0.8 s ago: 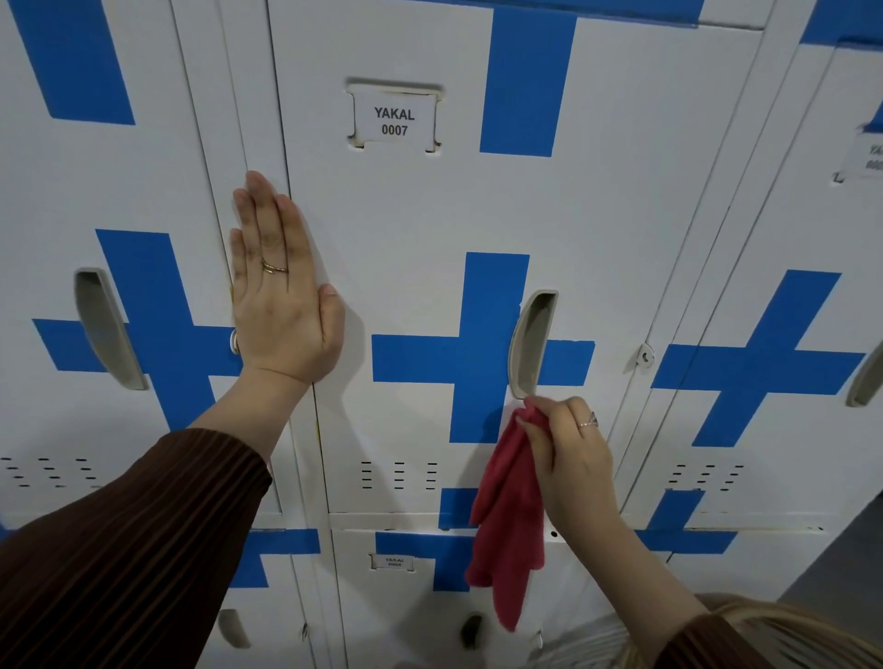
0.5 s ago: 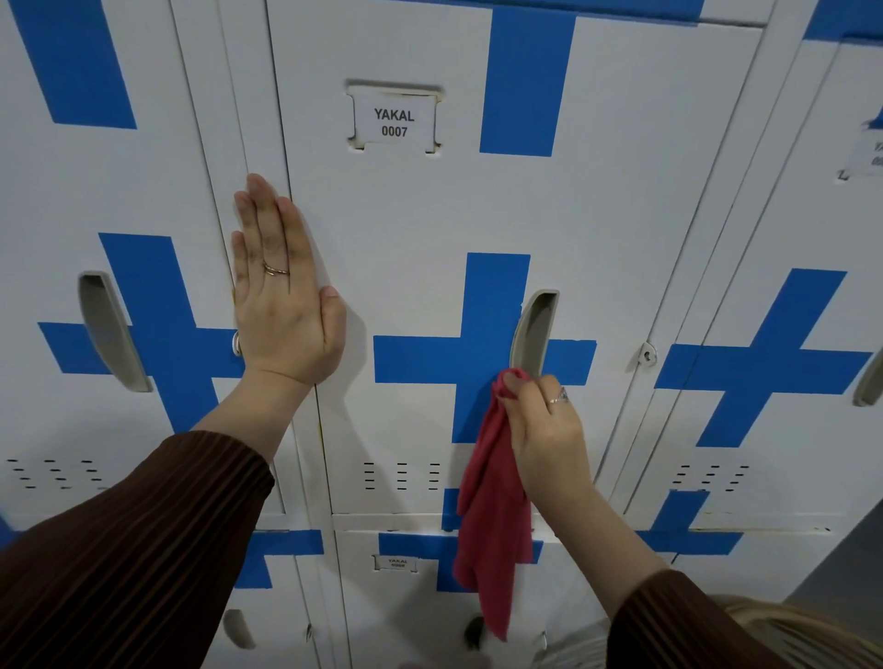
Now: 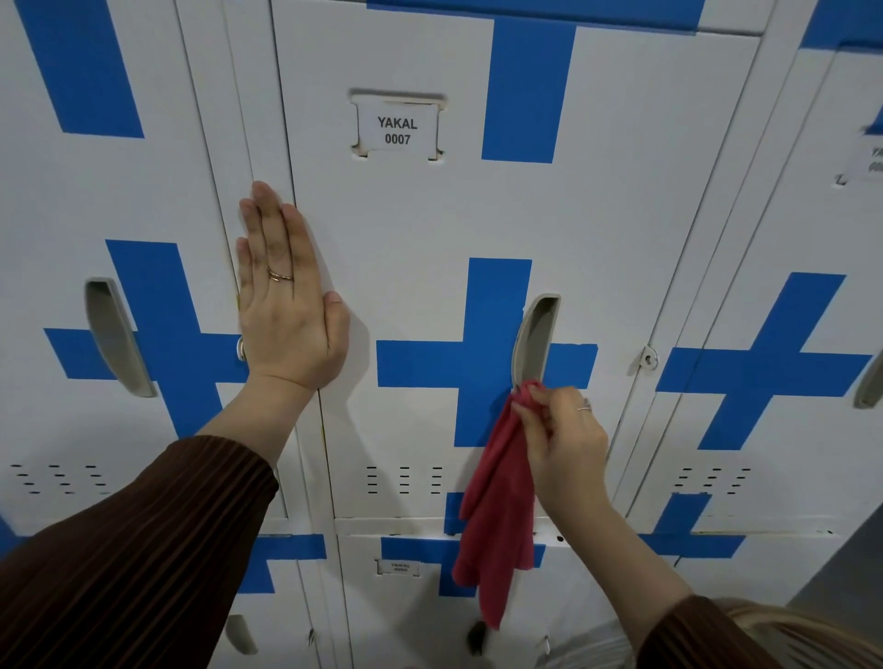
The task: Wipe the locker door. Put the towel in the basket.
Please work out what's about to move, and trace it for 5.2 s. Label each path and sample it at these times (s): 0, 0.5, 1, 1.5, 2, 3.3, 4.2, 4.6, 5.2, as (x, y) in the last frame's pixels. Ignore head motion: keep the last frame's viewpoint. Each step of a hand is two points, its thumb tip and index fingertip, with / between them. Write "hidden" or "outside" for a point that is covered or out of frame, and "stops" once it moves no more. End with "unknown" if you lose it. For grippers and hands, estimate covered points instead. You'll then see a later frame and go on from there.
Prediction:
red towel: (498, 503) (536, 504) (529, 505) (535, 415) (521, 416) (557, 506) (537, 521) (553, 530) outside
left hand: (326, 288)/(275, 196) (327, 289)/(275, 195) (323, 288)/(275, 196) (326, 288)/(275, 195) (326, 287)/(275, 195) (326, 288)/(277, 198) (328, 292)/(280, 202) (513, 385)/(505, 326) (682, 495)/(701, 547)
right hand: (523, 403)/(529, 397) (554, 402)/(550, 391) (558, 397)/(552, 387) (584, 281)/(575, 268) (551, 288)/(550, 283) (587, 391)/(585, 381) (566, 380)/(560, 379) (591, 384)/(581, 374) (743, 655)/(800, 585)

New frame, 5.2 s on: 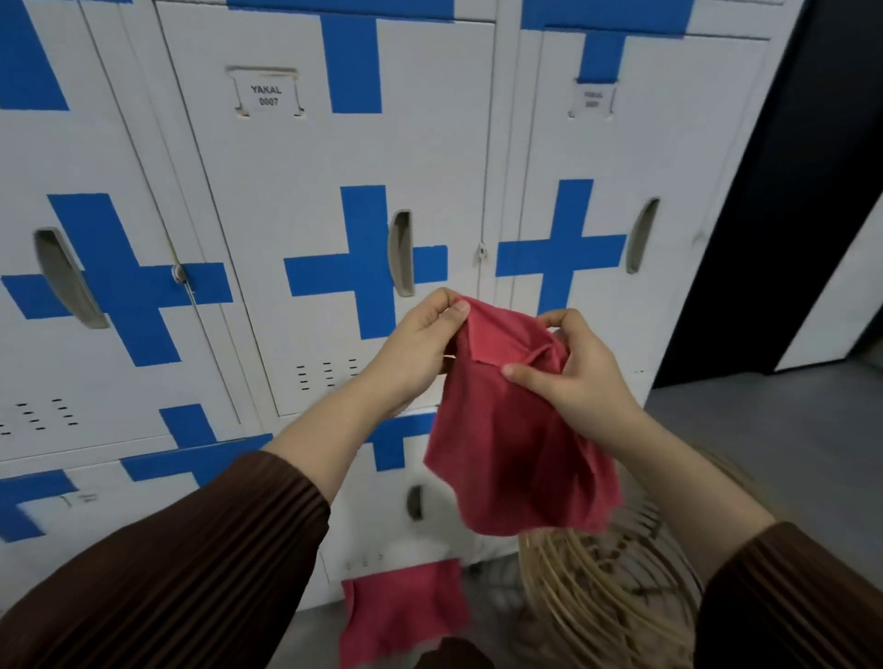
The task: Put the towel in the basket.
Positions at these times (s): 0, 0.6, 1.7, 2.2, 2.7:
red towel: (513, 425) (613, 521) (605, 628) (606, 586) (588, 586)
left hand: (466, 299)/(472, 320) (493, 386)/(501, 406) (563, 559)/(566, 528) (563, 484)/(566, 475) (530, 521)/(546, 483)
right hand: (496, 368)/(525, 332) (662, 489)/(706, 521) (617, 605)/(601, 568) (634, 548)/(630, 539) (591, 563)/(593, 544)

